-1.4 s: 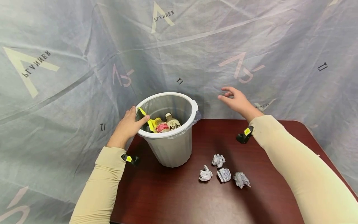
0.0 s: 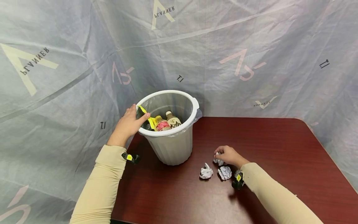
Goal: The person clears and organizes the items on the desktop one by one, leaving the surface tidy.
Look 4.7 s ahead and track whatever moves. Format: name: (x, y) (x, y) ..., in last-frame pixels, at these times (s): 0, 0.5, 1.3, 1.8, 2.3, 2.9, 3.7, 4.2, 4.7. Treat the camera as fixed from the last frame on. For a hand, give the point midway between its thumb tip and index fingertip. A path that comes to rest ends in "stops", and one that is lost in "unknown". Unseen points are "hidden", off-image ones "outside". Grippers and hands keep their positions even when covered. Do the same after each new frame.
crumpled paper ball: (218, 159) (222, 151) (223, 115) (213, 92) (190, 89) (184, 120) stops
right hand: (215, 156) (220, 148) (222, 111) (213, 87) (189, 83) (192, 82) (223, 123) (234, 150) (237, 165)

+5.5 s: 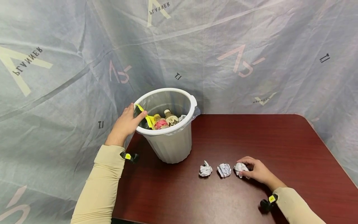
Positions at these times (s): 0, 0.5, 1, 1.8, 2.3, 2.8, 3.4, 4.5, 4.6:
crumpled paper ball: (241, 169) (242, 154) (237, 133) (219, 100) (189, 94) (168, 123) hidden hidden hidden
right hand: (239, 169) (241, 152) (237, 131) (219, 97) (187, 91) (186, 87) (208, 98) (220, 156) (220, 159)

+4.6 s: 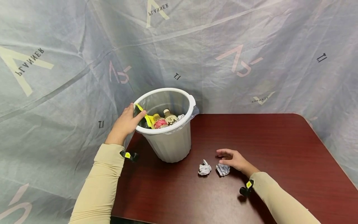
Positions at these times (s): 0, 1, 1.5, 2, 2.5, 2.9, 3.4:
crumpled paper ball: (223, 169) (223, 158) (221, 134) (212, 108) (185, 95) (169, 114) (169, 114)
right hand: (219, 157) (220, 154) (219, 130) (210, 103) (185, 90) (179, 87) (193, 90)

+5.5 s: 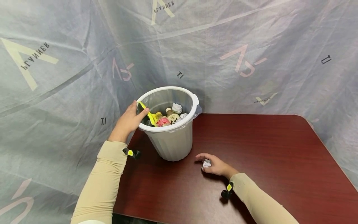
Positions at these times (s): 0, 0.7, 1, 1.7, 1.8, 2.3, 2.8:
crumpled paper ball: (206, 164) (213, 145) (214, 133) (219, 97) (216, 92) (199, 85) (180, 108)
gray plastic trash bin: (168, 124) (168, 124) (168, 124) (168, 124) (170, 124) (184, 125) hidden
left hand: (140, 104) (141, 104) (141, 104) (141, 104) (142, 104) (156, 103) unknown
right hand: (200, 164) (206, 142) (209, 127) (213, 94) (210, 89) (192, 82) (198, 77)

